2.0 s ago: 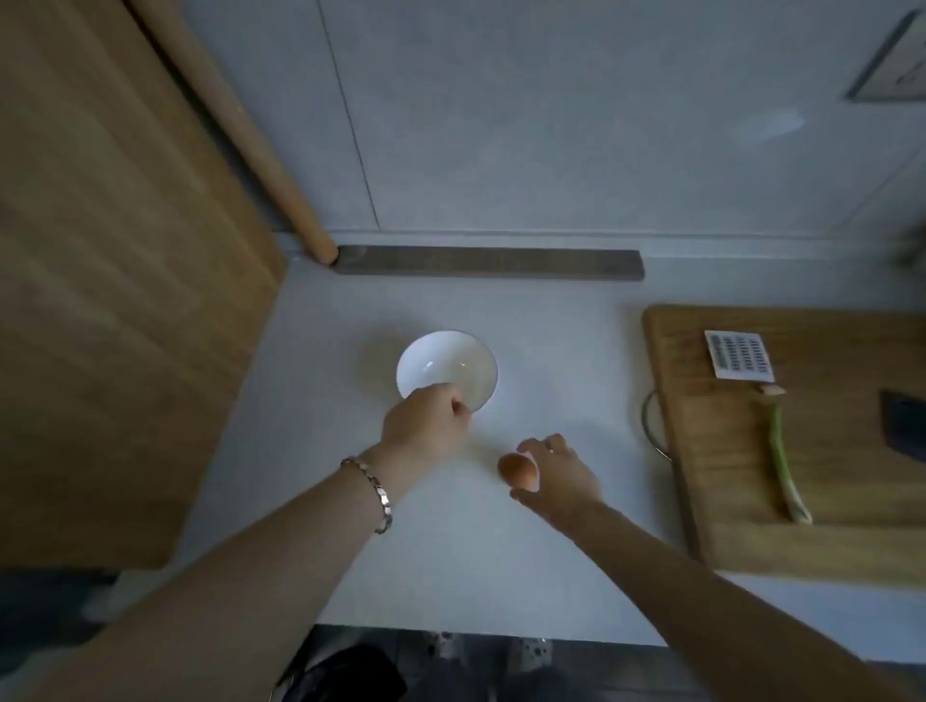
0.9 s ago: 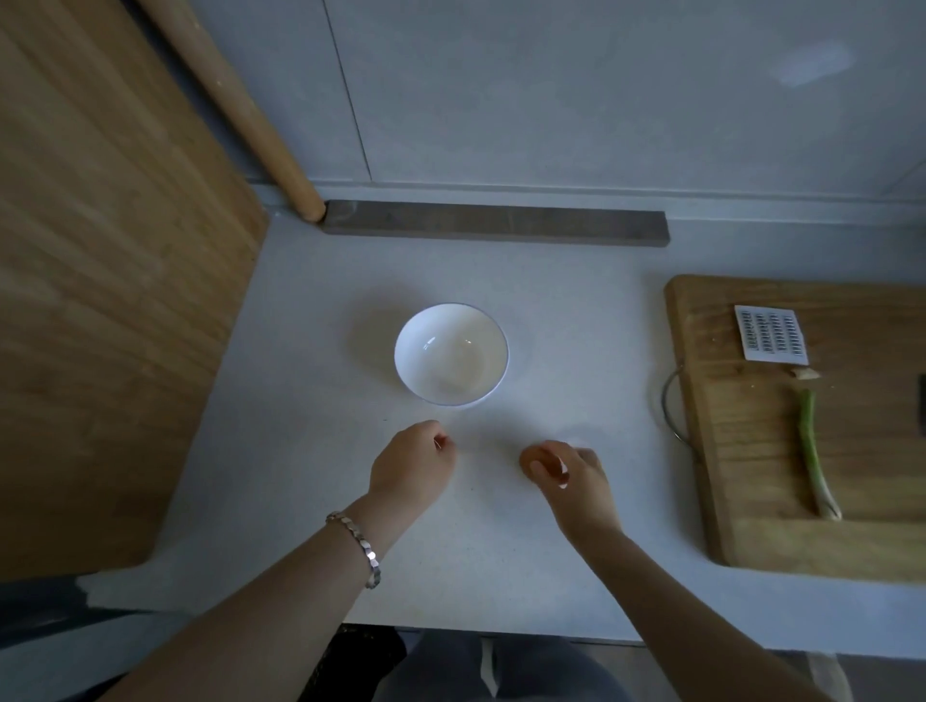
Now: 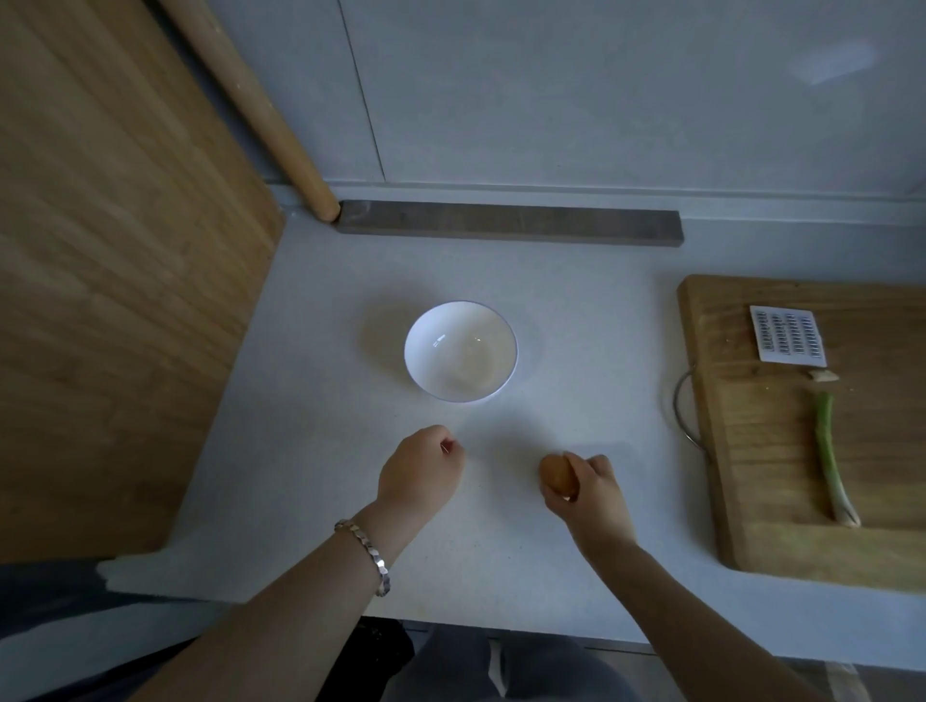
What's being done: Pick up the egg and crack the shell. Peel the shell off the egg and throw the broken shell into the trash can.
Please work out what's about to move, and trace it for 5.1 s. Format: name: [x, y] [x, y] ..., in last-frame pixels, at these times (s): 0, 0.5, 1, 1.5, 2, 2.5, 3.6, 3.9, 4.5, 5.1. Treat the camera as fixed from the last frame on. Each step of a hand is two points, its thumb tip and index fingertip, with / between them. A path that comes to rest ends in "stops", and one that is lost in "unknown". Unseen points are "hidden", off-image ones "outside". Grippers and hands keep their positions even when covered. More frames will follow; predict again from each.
brown boiled egg: [558, 473] [559, 471] [554, 471] [555, 469] [574, 470] [554, 477] [534, 453] [535, 459] [529, 465] [523, 467]
left hand: [448, 442]/[454, 457] [450, 450]/[457, 464] [439, 456]/[447, 471] [440, 452]/[448, 467] [445, 456]/[451, 471] [446, 461]/[454, 476] [534, 460]/[542, 427] [539, 450]/[538, 432] [530, 455]/[526, 442] [523, 453]/[524, 448]
right hand: [541, 484]/[557, 454] [543, 481]/[557, 440] [539, 473]/[549, 446] [542, 475]/[548, 439] [555, 479]/[565, 451] [545, 515]/[543, 496] [551, 460]/[541, 431] [555, 450]/[536, 431] [573, 439]/[549, 433] [546, 449]/[528, 450]

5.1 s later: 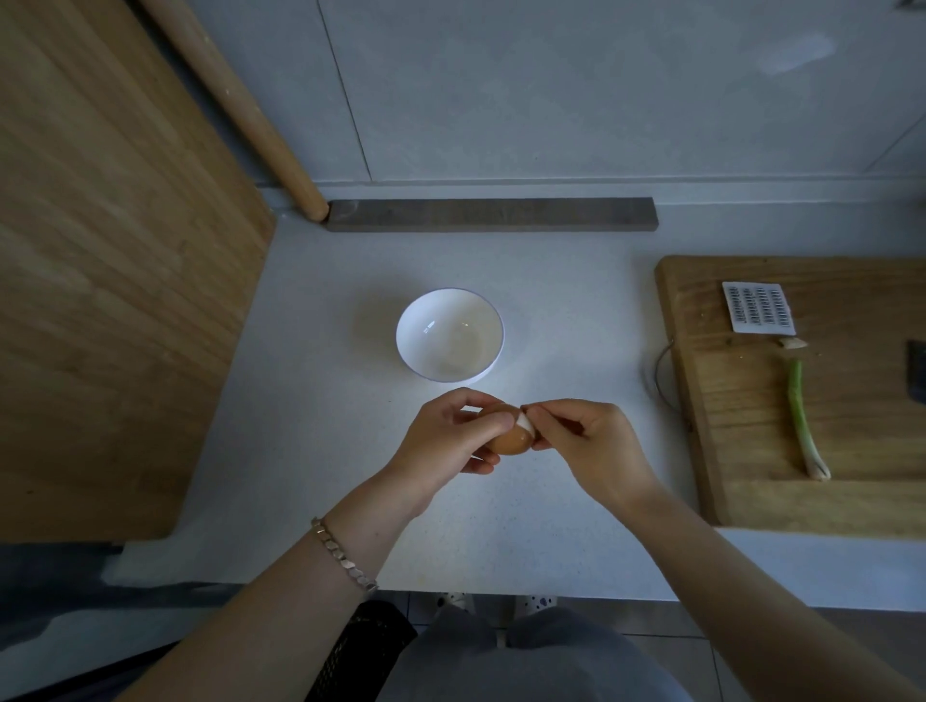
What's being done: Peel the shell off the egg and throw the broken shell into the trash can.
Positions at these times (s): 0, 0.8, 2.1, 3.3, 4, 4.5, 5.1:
brown boiled egg: [509, 430] [486, 422] [490, 408] [491, 403] [495, 404] stops
left hand: [509, 416]/[509, 411] [489, 406]/[485, 395] [493, 399]/[478, 390] [477, 396]/[486, 380] [497, 413]/[482, 386] [513, 417]/[492, 396] [510, 417]/[488, 399]
right hand: [531, 413]/[514, 414] [501, 404]/[490, 397] [505, 397]/[493, 394] [505, 393]/[506, 379] [526, 404]/[512, 397] [514, 398]/[509, 392] [529, 401]/[510, 394]

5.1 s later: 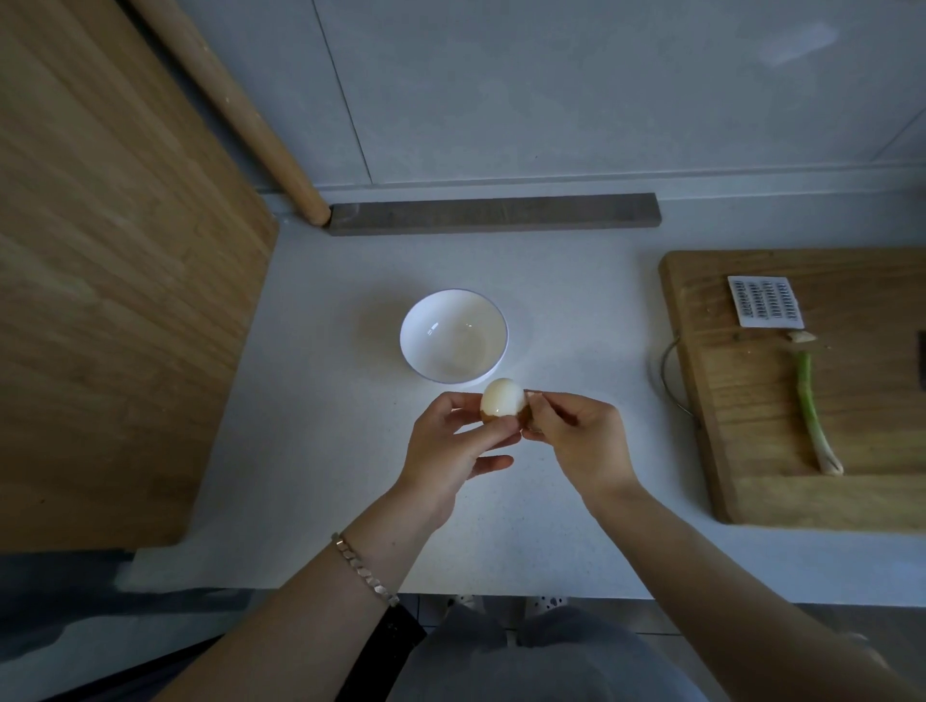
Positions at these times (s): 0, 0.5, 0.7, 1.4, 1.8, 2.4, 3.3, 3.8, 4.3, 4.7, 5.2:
left hand: [515, 418]/[494, 400] [504, 407]/[503, 385] [504, 406]/[503, 382] [502, 405]/[492, 386] [490, 408]/[510, 401] [500, 395]/[504, 387] [497, 400]/[506, 387] [505, 397]/[503, 389] [501, 402]/[506, 398] [508, 403]/[514, 395] [498, 395]/[501, 388]
right hand: [535, 401]/[515, 394] [530, 415]/[516, 380] [517, 404]/[507, 384] [534, 389]/[523, 390] [542, 393]/[535, 377] [529, 392]/[504, 394] [549, 397]/[529, 389] [516, 393]/[500, 394] [549, 394]/[525, 397] [525, 392]/[509, 389] [539, 388]/[521, 394]

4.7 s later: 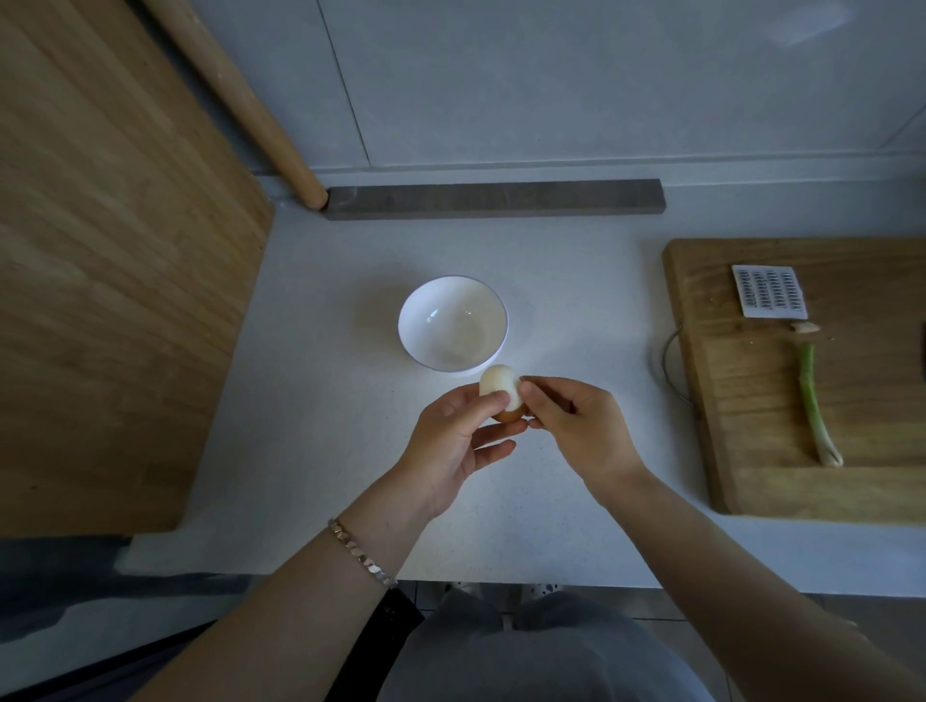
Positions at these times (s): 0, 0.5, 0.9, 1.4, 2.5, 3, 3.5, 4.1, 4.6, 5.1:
brown boiled egg: [501, 392] [498, 389] [493, 389] [494, 395] [497, 401] [497, 410] [491, 410] [478, 409] [300, 545] outside
broken eggshell pieces: [540, 399] [537, 394] [526, 381] [530, 388] hidden [532, 413] [527, 409] [522, 403] [375, 494] outside
left hand: [508, 393]/[514, 384] [498, 384]/[501, 377] [493, 396]/[507, 374] [502, 383]/[491, 379] [500, 392]/[504, 389] [499, 395]/[493, 395] [495, 398]/[491, 392] [471, 399]/[474, 393] [294, 528]/[289, 531] outside
right hand: [525, 381]/[509, 378] [539, 378]/[522, 383] [516, 378]/[508, 394] [523, 387]/[507, 392] [522, 393]/[506, 394] [537, 399]/[526, 397] [514, 396]/[500, 396] [528, 388]/[515, 395] [356, 477]/[371, 499] outside

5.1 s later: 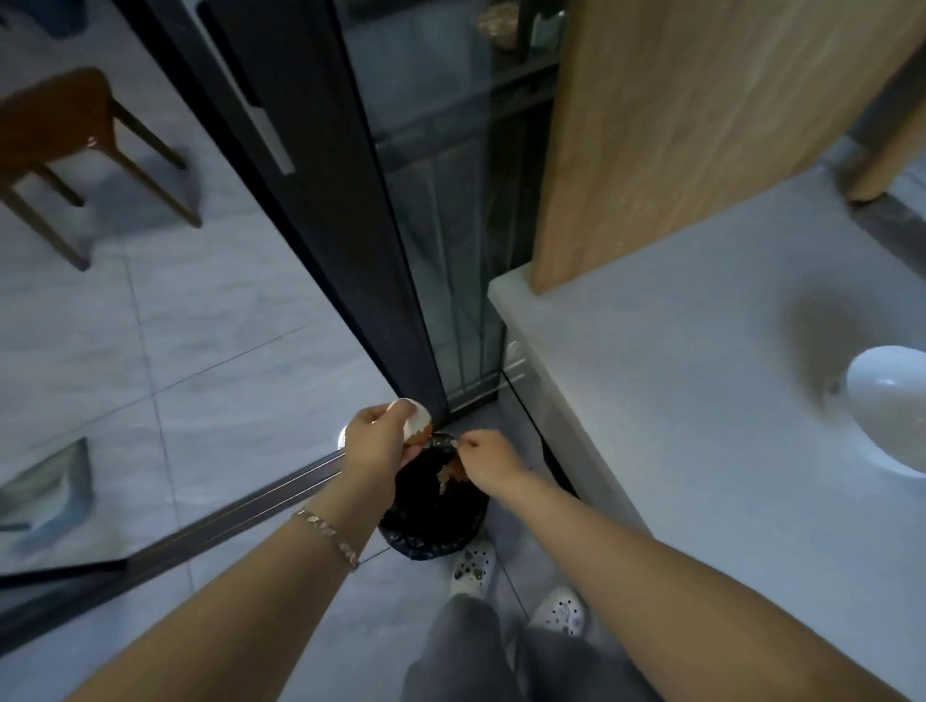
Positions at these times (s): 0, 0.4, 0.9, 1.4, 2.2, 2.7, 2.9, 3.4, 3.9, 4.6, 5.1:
brown boiled egg: [411, 421] [379, 421] [422, 417] [711, 430] outside outside outside outside outside outside outside
left hand: [410, 404]/[402, 408] [379, 407]/[370, 409] [426, 399]/[415, 403] [716, 421]/[723, 412] outside outside outside outside outside outside outside
right hand: [460, 443]/[454, 472] [427, 458]/[433, 461] [466, 434]/[460, 437] [751, 435]/[733, 435] outside outside outside outside outside outside outside

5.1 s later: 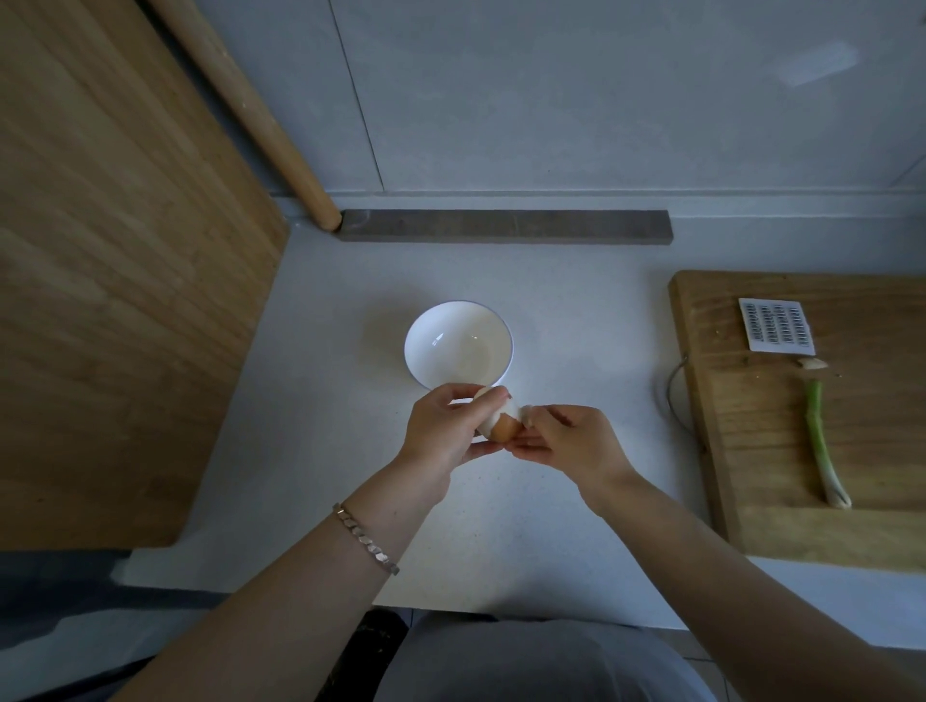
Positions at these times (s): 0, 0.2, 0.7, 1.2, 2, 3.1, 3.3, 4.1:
left hand: [505, 389]/[494, 391] [496, 386]/[502, 392] [506, 390]/[496, 381] [497, 398]/[502, 394] [502, 398]/[491, 394] [503, 389]/[491, 394] [506, 390]/[483, 392] [503, 405]/[482, 407]
right hand: [524, 415]/[511, 423] [532, 411]/[520, 417] [520, 405]/[503, 420] [530, 416]/[522, 412] [518, 405]/[511, 409] [514, 411]/[499, 412] [518, 411]/[513, 414] [494, 422]/[490, 424]

